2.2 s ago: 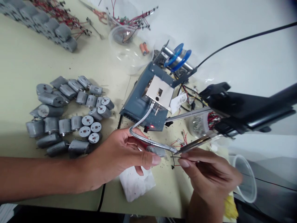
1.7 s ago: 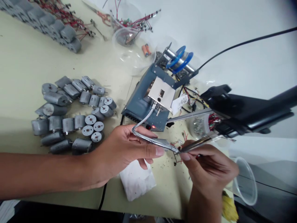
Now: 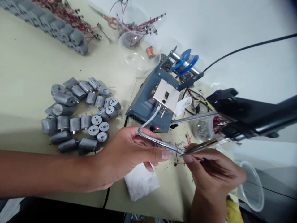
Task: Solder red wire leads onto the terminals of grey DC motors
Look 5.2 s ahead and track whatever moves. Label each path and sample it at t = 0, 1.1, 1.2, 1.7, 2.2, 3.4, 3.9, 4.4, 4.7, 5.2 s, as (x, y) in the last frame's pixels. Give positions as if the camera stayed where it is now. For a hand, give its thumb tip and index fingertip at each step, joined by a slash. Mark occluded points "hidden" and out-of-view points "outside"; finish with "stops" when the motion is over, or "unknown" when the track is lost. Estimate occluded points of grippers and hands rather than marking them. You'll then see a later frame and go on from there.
grey DC motor: (167, 148) (167, 149) (167, 149) (168, 149) (170, 149) (173, 150) (172, 149) (172, 149) stops
red wire lead with black end piece: (177, 159) (179, 163) (179, 163) (179, 163) (180, 164) (181, 164) (181, 164) (178, 164) stops
left hand: (182, 169)/(162, 144) (183, 168)/(162, 145) (183, 168)/(163, 146) (183, 169)/(164, 146) (190, 174)/(170, 146) (195, 176)/(171, 146) (195, 173)/(171, 144) (195, 174)/(174, 147) (193, 172)/(177, 148) (192, 171)/(173, 148)
right hand: (180, 151)/(186, 155) (181, 153)/(186, 156) (181, 152)/(187, 156) (182, 152)/(189, 155) (183, 151)/(191, 153) (183, 152)/(191, 154) (184, 154)/(193, 155) (182, 153)/(193, 152) (183, 153)/(192, 153) (180, 153)/(189, 153)

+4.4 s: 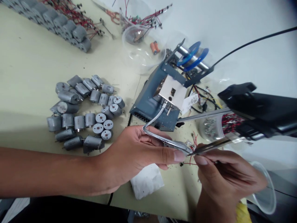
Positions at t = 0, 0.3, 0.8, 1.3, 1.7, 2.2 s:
grey DC motor: (180, 148) (178, 148) (177, 148) (177, 149) (175, 151) (174, 154)
thin dark wire lead: (192, 155) (191, 154) (190, 154) (190, 155) (189, 155) (187, 160)
left hand: (207, 175)/(182, 146) (205, 172)/(186, 147) (203, 172)/(182, 147) (199, 171)/(179, 148) (200, 165)/(171, 145) (191, 157)/(170, 151)
right hand: (189, 152)/(201, 151) (190, 152)/(201, 152) (187, 152)/(197, 152) (187, 153)/(195, 153) (188, 154)/(194, 159) (190, 161)/(197, 171)

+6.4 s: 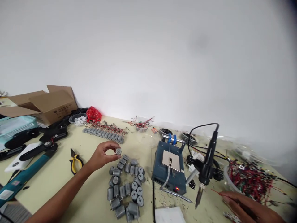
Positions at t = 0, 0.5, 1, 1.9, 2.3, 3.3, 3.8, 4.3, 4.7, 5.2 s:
grey DC motor: (118, 151) outside (184, 205) (188, 204) (187, 203) stops
red wire lead with black end piece: (211, 200) (211, 192) (221, 200) (211, 219) (212, 219) (212, 221) (212, 218) (213, 217) stops
left hand: (121, 151)/(120, 147) outside (188, 200)/(182, 206) (192, 201)/(185, 205) (192, 203)/(186, 205) (195, 208)/(185, 204) (193, 209)/(187, 203) (192, 209)/(185, 203) stops

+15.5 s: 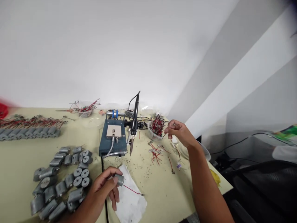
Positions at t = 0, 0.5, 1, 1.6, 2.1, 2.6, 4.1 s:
grey DC motor: (119, 180) (118, 180) (121, 180) (128, 172) (125, 164) stops
red wire lead with black end piece: (133, 190) (134, 191) (135, 183) (142, 172) (134, 161) (131, 160) (130, 160)
thin dark wire lead: (165, 133) (161, 142) (153, 146) (146, 158) (145, 161) (142, 161) (136, 159)
left hand: (119, 175)/(121, 178) (117, 172)/(122, 178) (121, 177)/(123, 178) (128, 166)/(129, 170) (127, 164)/(125, 164) (126, 162)/(125, 163) (129, 166)/(126, 161)
right hand: (164, 126)/(165, 128) (159, 138)/(163, 138) (155, 145)/(156, 147) (148, 154)/(151, 160) (147, 162)/(147, 160) (147, 164)/(142, 162) (138, 161)/(135, 163)

